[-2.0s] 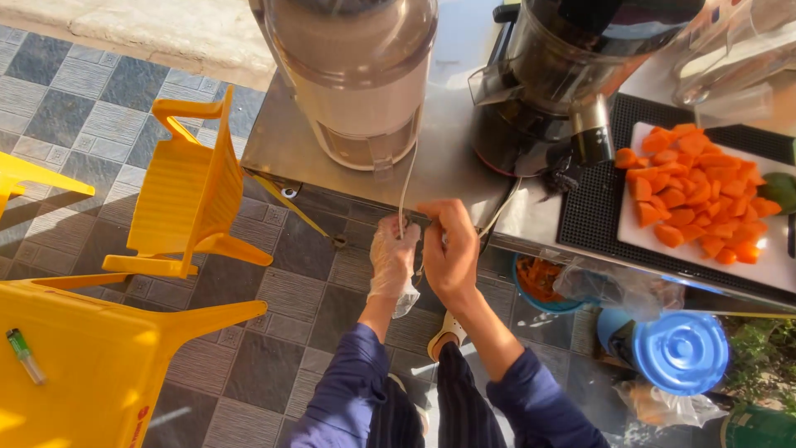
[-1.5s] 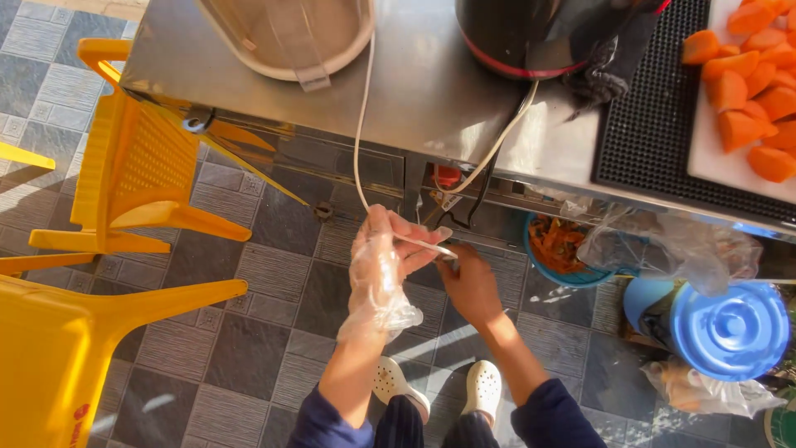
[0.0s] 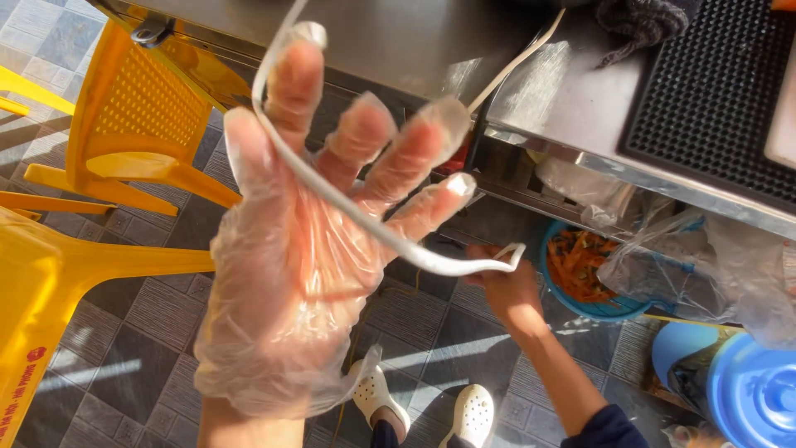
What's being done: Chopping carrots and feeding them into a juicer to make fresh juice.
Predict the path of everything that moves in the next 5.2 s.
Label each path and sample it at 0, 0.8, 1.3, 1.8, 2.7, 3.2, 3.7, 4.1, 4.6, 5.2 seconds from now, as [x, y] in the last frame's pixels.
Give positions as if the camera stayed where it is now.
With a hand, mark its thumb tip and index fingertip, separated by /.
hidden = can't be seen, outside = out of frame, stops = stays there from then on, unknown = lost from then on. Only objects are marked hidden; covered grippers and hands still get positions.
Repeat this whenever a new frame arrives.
white power cord: [336, 199] [412, 63] [360, 136] [467, 236] [350, 256] [318, 186] stops
left hand: [321, 156]/[384, 136] [541, 238]/[554, 226] [492, 239]/[495, 215] [455, 240]/[452, 219] [305, 195]/[304, 176] outside outside outside unknown
right hand: [476, 253]/[473, 259] [531, 273]/[527, 258] [611, 35]/[617, 20] [556, 98]/[558, 81] [529, 186]/[532, 154] outside outside outside unknown

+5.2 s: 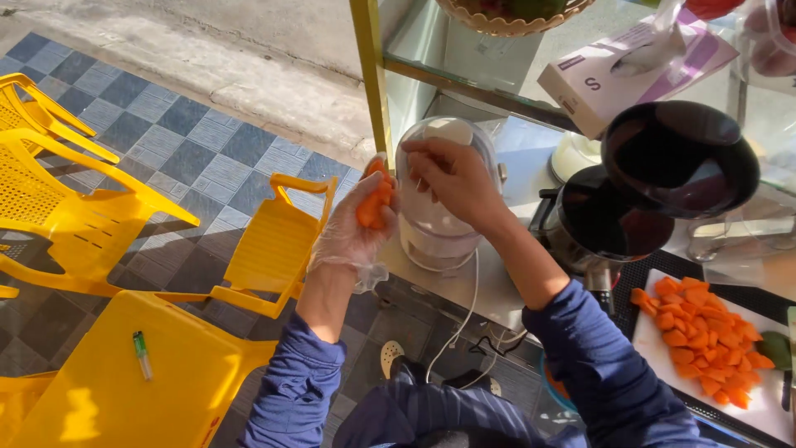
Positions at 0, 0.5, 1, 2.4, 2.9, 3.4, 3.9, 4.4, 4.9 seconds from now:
white juicer pusher: [454, 133] [454, 133] [454, 133] [494, 151] [483, 140] [535, 41] [561, 61] [499, 101] [481, 129]
handful of carrot chunks: [374, 202] [316, 190] [343, 189] [437, 128] [422, 129] [474, 120] [482, 116] [431, 120] [436, 129]
left hand: [375, 180]/[381, 162] [314, 175]/[325, 163] [344, 167]/[351, 155] [451, 128]/[447, 115] [437, 123]/[429, 110] [487, 119]/[482, 111] [507, 127]/[498, 117] [430, 84]/[443, 99] [436, 113]/[439, 103]
right hand: [416, 161]/[403, 154] [389, 223]/[393, 220] [369, 211]/[374, 213] [474, 166]/[517, 137] [472, 160]/[509, 109] [516, 68]/outside [534, 83]/[590, 17] [485, 122]/[500, 63] [461, 146]/[476, 105]

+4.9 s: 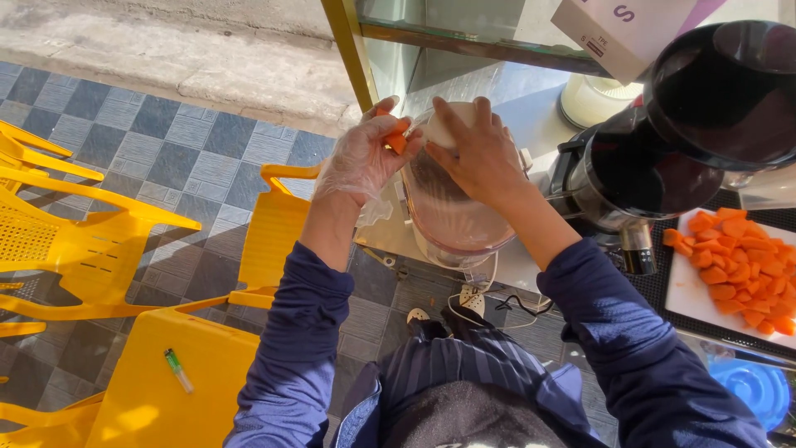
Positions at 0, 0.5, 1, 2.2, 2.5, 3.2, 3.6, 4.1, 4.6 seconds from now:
white juicer pusher: [448, 124] [455, 128] [481, 27] [431, 102] hidden hidden hidden hidden [600, 94]
handful of carrot chunks: [397, 134] [385, 118] [436, 116] hidden hidden hidden hidden hidden hidden
handful of carrot chunks: hidden hidden hidden hidden hidden [693, 228] [685, 227] [716, 225] [682, 238]
left hand: [392, 119]/[394, 103] [381, 109]/[382, 94] [450, 122]/[444, 109] [703, 196]/[730, 172] outside [663, 238]/[692, 208] [669, 238]/[688, 216] [720, 227]/[724, 208] [644, 185]/[675, 190]
right hand: [429, 149]/[436, 98] [434, 151]/[443, 102] [461, 37]/outside [418, 148]/[440, 110] [640, 292]/[624, 264] [699, 250]/[726, 221] [699, 239]/[716, 214] [717, 234]/[731, 208] [735, 241]/[709, 191]

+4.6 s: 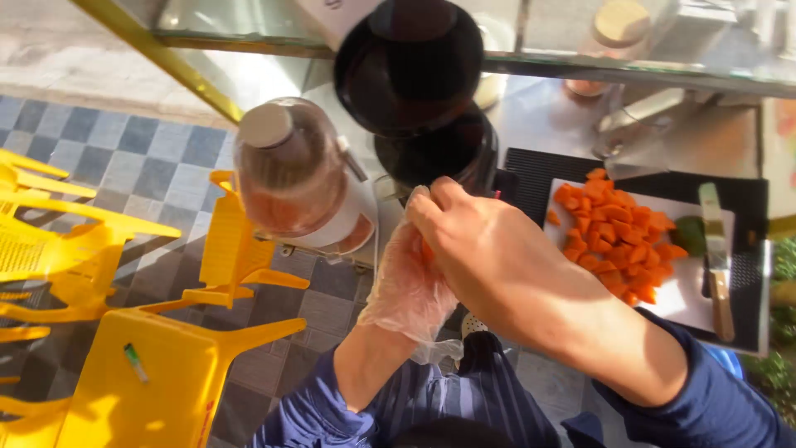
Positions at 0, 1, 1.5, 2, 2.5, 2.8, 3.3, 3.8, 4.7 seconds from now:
white juicer pusher: [265, 126] [245, 88] [239, 77] [253, 112] [266, 122] [271, 127] [197, 46] [229, 60] [275, 120]
handful of carrot chunks: [427, 249] [268, 103] [228, 131] [222, 135] [223, 132] [212, 130] [216, 101] hidden hidden
left hand: [415, 197]/[436, 201] [283, 113]/[274, 90] [226, 96]/[236, 100] [205, 110]/[219, 108] [213, 116]/[219, 109] [198, 111]/[208, 106] [229, 92]/[221, 84] [255, 113]/[264, 87] [207, 109]/[249, 90]

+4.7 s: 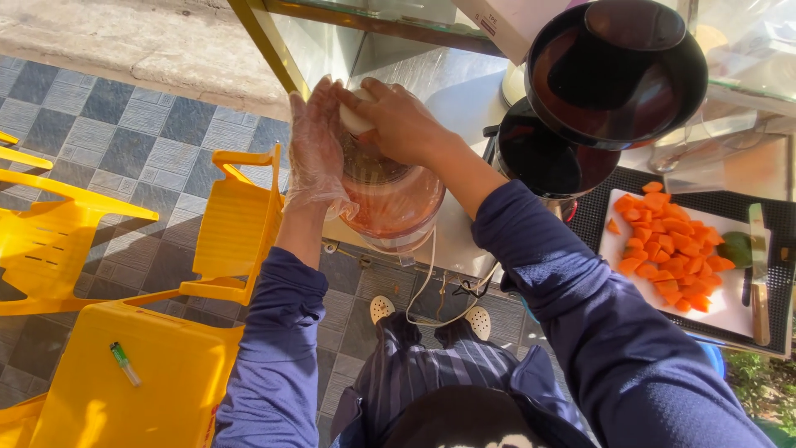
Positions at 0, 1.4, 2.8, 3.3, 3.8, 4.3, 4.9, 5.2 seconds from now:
white juicer pusher: [356, 113] hidden [342, 99] [342, 99] [328, 29] [365, 19] [330, 76] [324, 91]
handful of carrot chunks: hidden [626, 249] [674, 216] [306, 153] [304, 110] [328, 89] [283, 112] [277, 111]
left hand: [290, 95]/[328, 77] [604, 252]/[617, 227] [653, 172]/[668, 164] [300, 126]/[295, 113] [308, 89]/[301, 78] [351, 105]/[340, 72] [263, 85]/[280, 75] [264, 99]/[284, 81]
right hand: [360, 143]/[337, 89] [623, 276]/[652, 262] [724, 211]/[706, 177] [347, 83]/[327, 74] [321, 51]/outside [353, 39]/outside [327, 105]/[302, 43] [322, 122]/[304, 71]

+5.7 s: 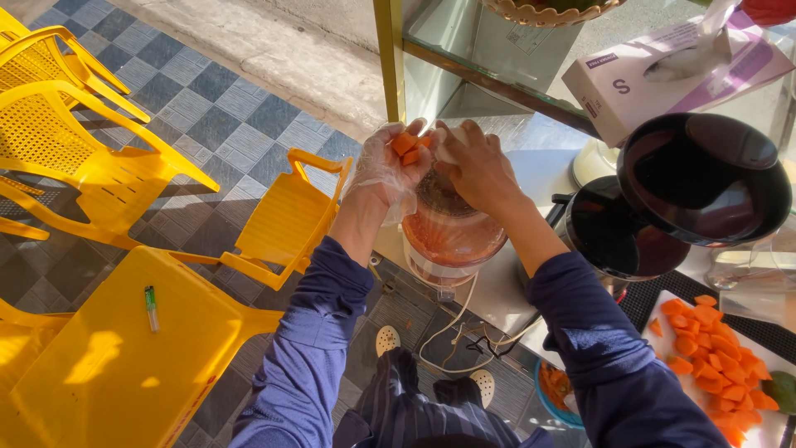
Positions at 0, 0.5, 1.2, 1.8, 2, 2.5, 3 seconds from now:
white juicer pusher: [450, 146] [452, 153] [501, 107] [457, 132] [459, 137] [452, 143] [453, 145]
left hand: [400, 124]/[421, 123] [397, 117]/[410, 123] [469, 146]/[467, 119] [425, 124]/[452, 134] [414, 117]/[445, 112] [420, 122]/[444, 115] [407, 116]/[439, 107]
right hand: [440, 167]/[438, 126] [444, 171]/[442, 129] [497, 106]/[522, 52] [448, 154]/[446, 107] [444, 161]/[443, 116] [444, 166]/[443, 116] [444, 169]/[452, 123]

